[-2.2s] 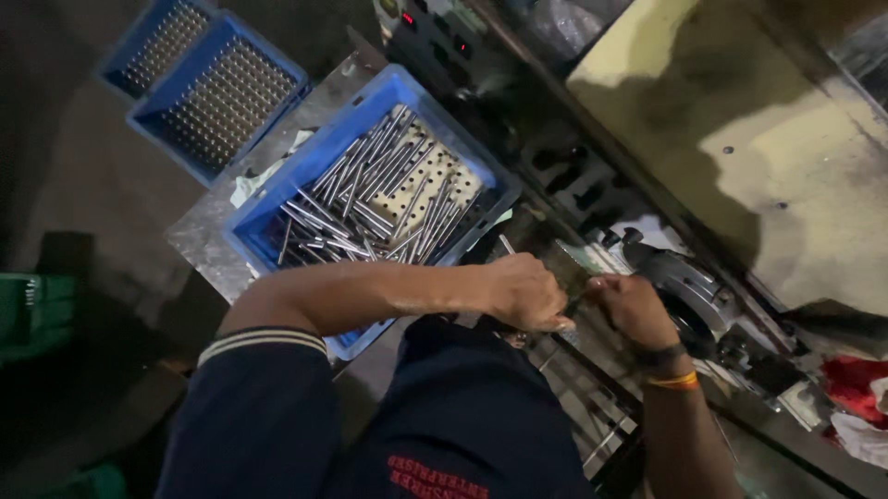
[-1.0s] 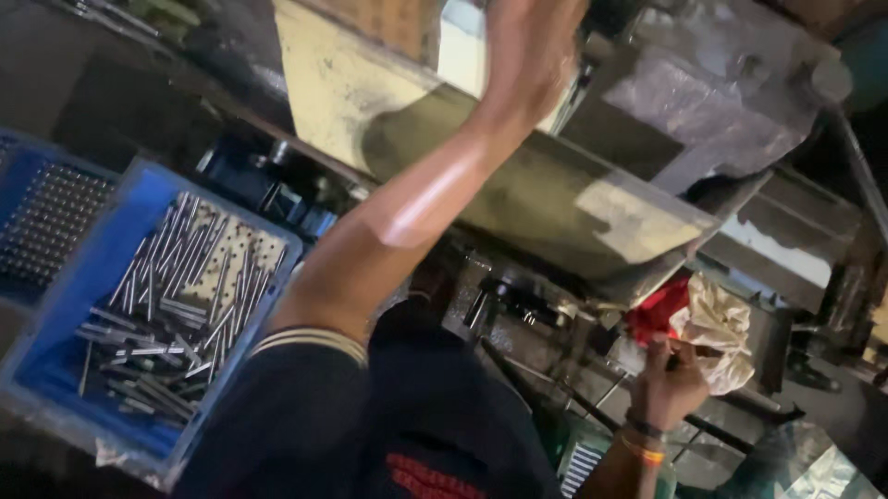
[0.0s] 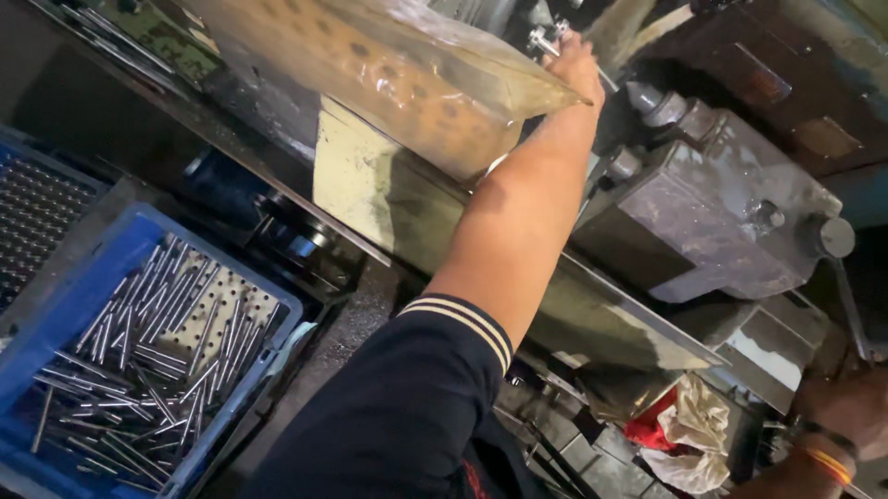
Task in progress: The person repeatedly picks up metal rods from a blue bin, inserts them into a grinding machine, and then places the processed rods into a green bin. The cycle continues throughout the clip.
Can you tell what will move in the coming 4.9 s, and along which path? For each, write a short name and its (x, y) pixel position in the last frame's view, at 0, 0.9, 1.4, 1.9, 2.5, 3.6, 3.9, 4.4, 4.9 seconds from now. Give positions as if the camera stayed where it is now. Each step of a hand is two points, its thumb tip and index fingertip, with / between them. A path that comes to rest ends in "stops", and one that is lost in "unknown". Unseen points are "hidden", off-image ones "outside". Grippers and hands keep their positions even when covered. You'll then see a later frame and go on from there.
steel rod: (552, 50) (549, 54) (663, 141) outside hidden outside outside outside outside
metal drive dog clamp: (537, 37) (530, 44) hidden hidden outside outside outside outside outside
tailstock lever: (849, 305) (853, 328) (846, 350) (846, 350) hidden hidden hidden hidden hidden
right hand: (822, 359)/(850, 372) (816, 390)/(881, 406) (591, 465)/(605, 453) (587, 480)/(598, 456) outside outside outside outside outside

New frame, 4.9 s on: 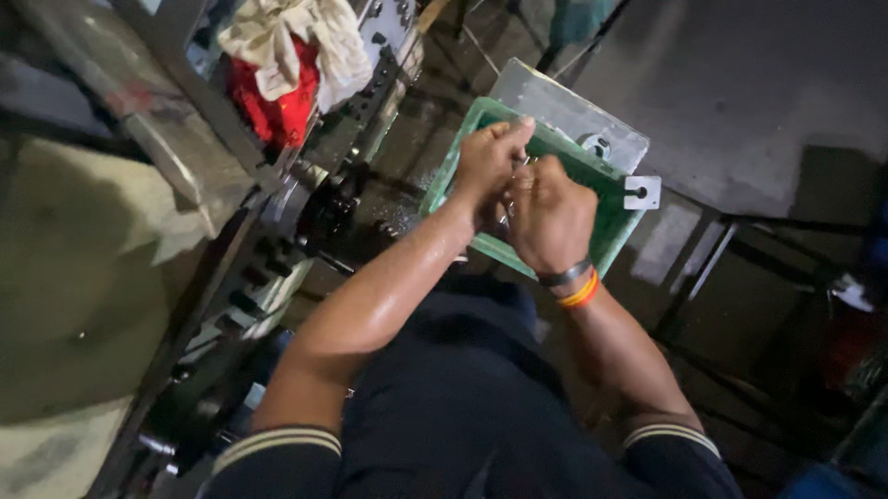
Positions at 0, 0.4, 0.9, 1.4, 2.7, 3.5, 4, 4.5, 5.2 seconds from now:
metal drive dog clamp: (522, 161) (453, 159) (308, 261) (238, 441) outside outside outside outside outside
thin hex key: hidden hidden hidden hidden hidden outside (188, 464) (329, 182) hidden
left hand: (524, 117)/(512, 151) (433, 120)/(445, 152) (282, 235)/(301, 252) (209, 429)/(228, 437) outside outside outside/(223, 491) (185, 474)/(212, 467) outside
right hand: (528, 167)/(531, 187) (544, 224)/(537, 216) (565, 252)/(568, 254) (549, 236)/(557, 237) outside outside (185, 457)/(212, 460) (335, 190)/(348, 186) (324, 168)/(344, 161)

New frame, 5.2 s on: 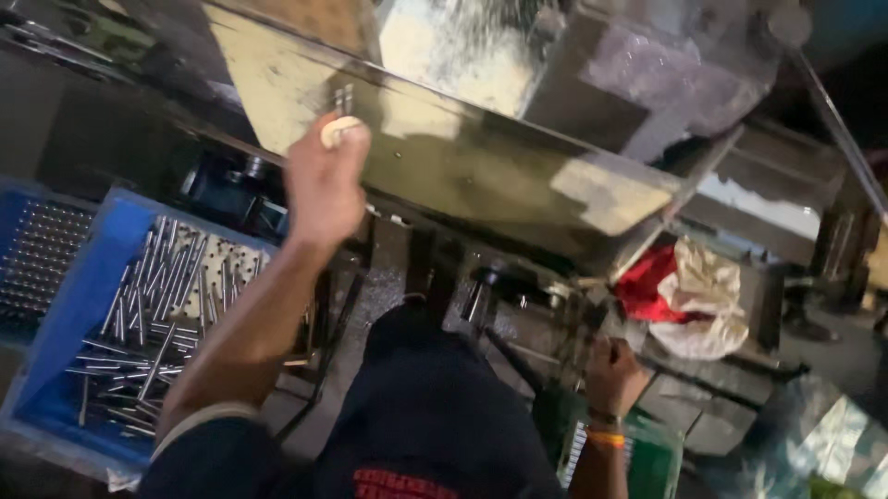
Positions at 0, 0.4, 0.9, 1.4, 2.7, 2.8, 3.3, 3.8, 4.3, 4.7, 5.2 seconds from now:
steel rod: hidden hidden outside outside outside outside outside (720, 234) (680, 397) (656, 493) (604, 446)
steel rod: hidden hidden (552, 6) outside outside outside hidden hidden hidden hidden hidden
metal drive dog clamp: hidden hidden outside outside outside outside outside (688, 450) outside (697, 464) (460, 272)
metal drive dog clamp: (341, 122) (395, 54) outside outside outside outside hidden hidden hidden hidden hidden
tailstock lever: (841, 132) (841, 132) (827, 119) (830, 116) (847, 147) (847, 147) (847, 147) hidden hidden hidden hidden
right hand: (602, 338)/(605, 347) (625, 282)/(629, 279) (823, 194)/(884, 175) (828, 195)/(858, 188) (769, 264)/(794, 259) (679, 316)/(700, 289) (576, 366)/(597, 344) (676, 481)/(659, 471) outside outside (605, 443)/(606, 436)

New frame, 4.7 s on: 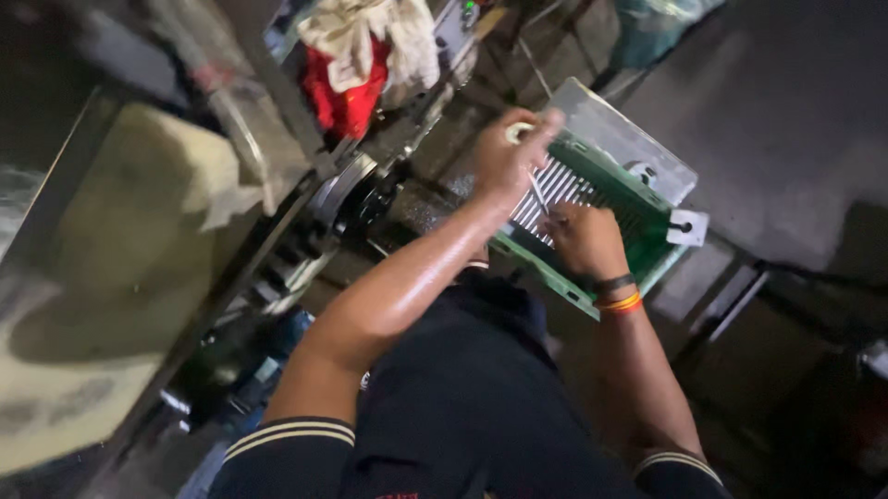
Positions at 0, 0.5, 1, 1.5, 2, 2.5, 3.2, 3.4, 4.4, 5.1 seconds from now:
steel rod: hidden hidden hidden outside outside outside outside outside (245, 470) hidden
metal drive dog clamp: (519, 133) (281, 289) outside outside outside outside (259, 497) (260, 481) (298, 408) (237, 434)
thin hex key: hidden hidden hidden hidden hidden outside outside outside (288, 361) (445, 127)
left hand: (547, 115)/(540, 130) (240, 288)/(254, 298) outside outside outside outside outside outside (292, 434)/(302, 432) (211, 439)/(234, 440)
right hand: (544, 218)/(551, 218) (521, 187)/(520, 178) (315, 327)/(315, 322) outside outside outside outside outside/(223, 498) (279, 356)/(295, 356) (441, 149)/(455, 140)

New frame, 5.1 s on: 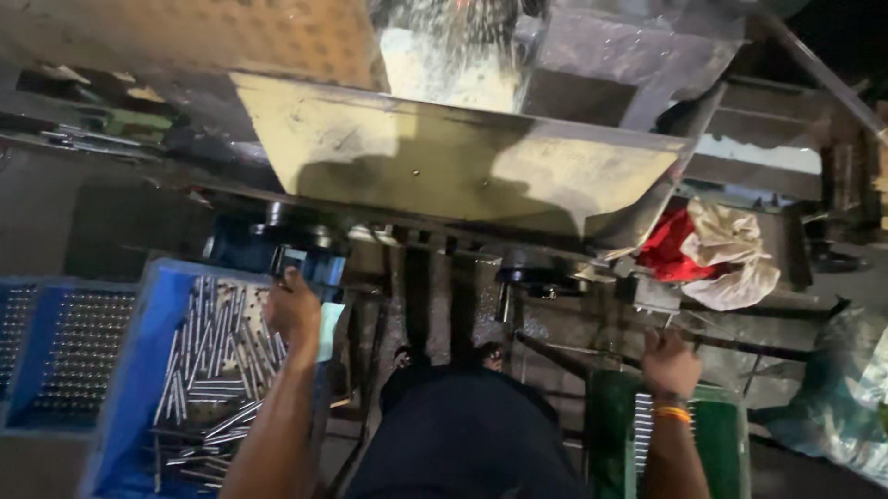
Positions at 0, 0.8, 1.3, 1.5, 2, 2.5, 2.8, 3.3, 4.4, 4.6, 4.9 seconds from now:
steel rod: hidden hidden hidden hidden hidden (515, 17) (515, 21) outside outside outside outside
metal drive dog clamp: (282, 281) (276, 287) (278, 282) (275, 283) (385, 167) (422, 59) (436, 22) outside outside outside hidden
metal drive dog clamp: hidden hidden hidden hidden hidden hidden outside outside outside outside (413, 0)
thin hex key: (667, 323) (694, 324) (683, 318) (673, 317) hidden hidden hidden hidden hidden hidden hidden
tailstock lever: (826, 76) (826, 76) (826, 76) (826, 76) (826, 76) (826, 76) (804, 58) (815, 58) (822, 69) (825, 71) (830, 74)
left hand: (292, 270)/(290, 287) (287, 268)/(280, 291) (288, 267)/(282, 288) (290, 269)/(288, 286) (403, 161)/(398, 168) outside outside outside outside outside outside
right hand: (650, 329)/(659, 335) (653, 327)/(656, 333) (650, 328)/(656, 339) (657, 333)/(664, 339) (731, 283)/(731, 295) (694, 219)/(697, 212) (828, 123)/(866, 96) (824, 124)/(848, 123) (826, 154)/(858, 147) (827, 149)/(886, 139) (832, 171)/outside

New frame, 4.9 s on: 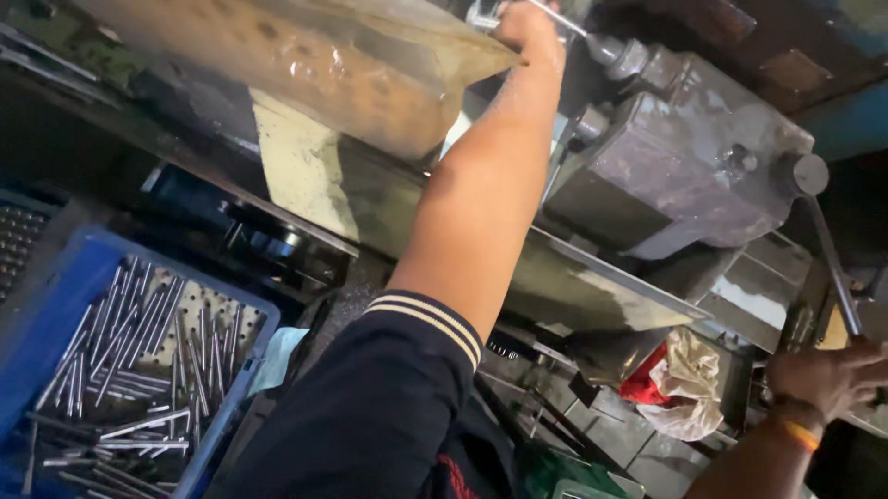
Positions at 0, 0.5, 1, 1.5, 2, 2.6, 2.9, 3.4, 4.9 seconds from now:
steel rod: (494, 24) outside (850, 259) (694, 465) outside outside outside outside outside
metal drive dog clamp: (476, 17) outside outside outside outside outside outside outside outside
tailstock lever: (837, 266) (838, 292) (838, 292) hidden hidden hidden hidden hidden hidden
left hand: outside outside (879, 290)/(857, 280) outside outside outside outside outside outside
right hand: (804, 353)/(886, 359) (580, 434)/(594, 420) (575, 438)/(582, 426) outside outside outside outside outside outside

